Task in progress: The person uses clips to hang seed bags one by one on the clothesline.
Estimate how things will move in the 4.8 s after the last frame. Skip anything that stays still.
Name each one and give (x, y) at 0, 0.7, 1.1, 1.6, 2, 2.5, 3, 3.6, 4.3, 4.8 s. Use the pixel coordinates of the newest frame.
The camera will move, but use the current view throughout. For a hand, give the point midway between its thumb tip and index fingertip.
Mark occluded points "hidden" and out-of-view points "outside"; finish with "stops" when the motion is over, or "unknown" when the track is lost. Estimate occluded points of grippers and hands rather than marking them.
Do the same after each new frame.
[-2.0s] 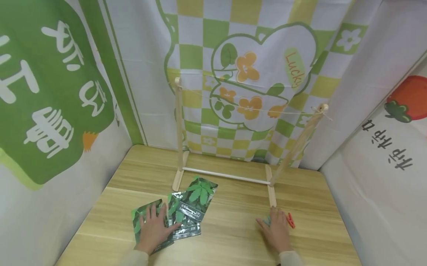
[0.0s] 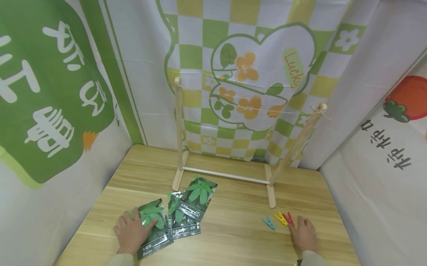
green seed bag: (151, 228) (149, 227) (149, 226) (148, 226) (148, 227) (148, 226) (147, 225) (145, 223) (144, 223) (144, 220)
red clip: (289, 219) (291, 218) (292, 217) (292, 216) (292, 215) (293, 214) (293, 214) (293, 211) (292, 208) (291, 203)
left hand: (142, 212) (139, 211) (139, 211) (135, 211) (132, 210) (132, 209) (132, 208) (129, 207) (126, 207) (126, 205)
right hand: (286, 218) (284, 215) (283, 215) (282, 213) (280, 211) (282, 212) (281, 211) (281, 207) (280, 205) (279, 198)

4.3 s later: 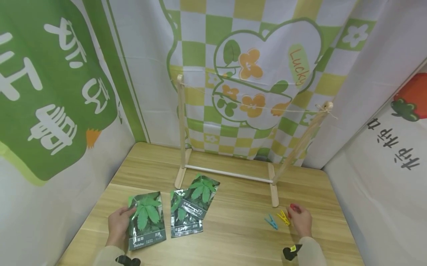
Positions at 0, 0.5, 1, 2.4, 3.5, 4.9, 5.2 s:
green seed bag: (147, 220) (147, 217) (148, 212) (160, 195) (165, 174) (171, 151) (175, 147)
red clip: (295, 208) (294, 202) (293, 199) (287, 183) (285, 162) (273, 131) (267, 126)
left hand: (129, 204) (129, 202) (130, 198) (142, 180) (146, 157) (153, 135) (156, 132)
right hand: (283, 204) (282, 197) (282, 193) (278, 178) (279, 157) (267, 128) (262, 121)

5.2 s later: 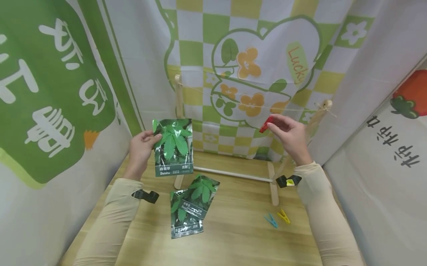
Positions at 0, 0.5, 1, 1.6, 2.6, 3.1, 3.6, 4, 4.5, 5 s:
green seed bag: (173, 147) (179, 140) (185, 133) (196, 129) (201, 123) stops
red clip: (266, 125) (257, 111) (242, 100) (228, 90) (207, 88) (205, 94) (206, 96) stops
left hand: (154, 132) (161, 126) (168, 118) (178, 113) (184, 108) (184, 109) (185, 111) (184, 113) (182, 113) (179, 117)
right hand: (261, 121) (252, 108) (238, 97) (223, 86) (202, 82) (199, 89) (203, 91) (206, 94) (213, 99) (220, 112)

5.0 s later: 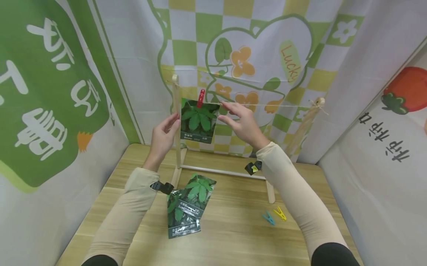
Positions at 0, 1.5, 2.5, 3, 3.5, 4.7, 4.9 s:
left hand: (174, 117) (178, 141) (173, 153) (169, 159) (168, 163) (166, 173) unknown
right hand: (214, 111) (236, 142) (251, 154) (257, 159) (261, 164) (277, 179) (279, 183)

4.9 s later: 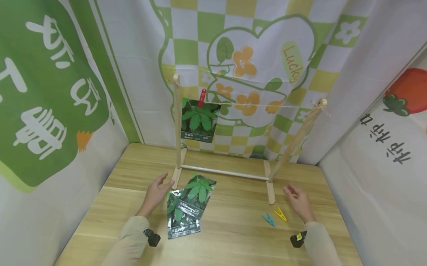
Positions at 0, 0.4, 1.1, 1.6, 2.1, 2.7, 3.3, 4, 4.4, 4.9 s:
green seed bag: (182, 216) (182, 216) (182, 216) (183, 215) (183, 215) (182, 215) (182, 213) (172, 214) (164, 212) (159, 208)
yellow clip: (280, 214) (280, 214) (280, 214) (280, 212) (278, 212) (278, 211) (279, 210) (279, 210) (280, 207) (280, 205)
right hand: (279, 183) (278, 192) (274, 202) (271, 206) (269, 208) (268, 209) (267, 208) (267, 207) (269, 204) (270, 203)

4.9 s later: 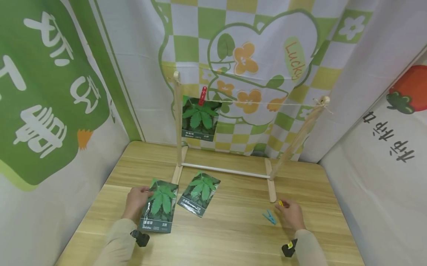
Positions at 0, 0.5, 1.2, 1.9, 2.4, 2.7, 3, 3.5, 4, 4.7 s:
green seed bag: (159, 206) (160, 202) (167, 196) (169, 190) (171, 184) (172, 183) (173, 180) (175, 176) (179, 170) (187, 163)
yellow clip: (281, 203) (280, 200) (280, 195) (282, 188) (283, 183) (283, 181) (284, 178) (283, 173) (284, 168) (284, 158)
left hand: (147, 190) (145, 187) (148, 183) (149, 178) (150, 174) (153, 171) (153, 169) (155, 165) (159, 159) (166, 152)
right hand: (271, 201) (271, 199) (272, 193) (273, 186) (275, 181) (274, 179) (275, 177) (275, 172) (276, 167) (275, 158)

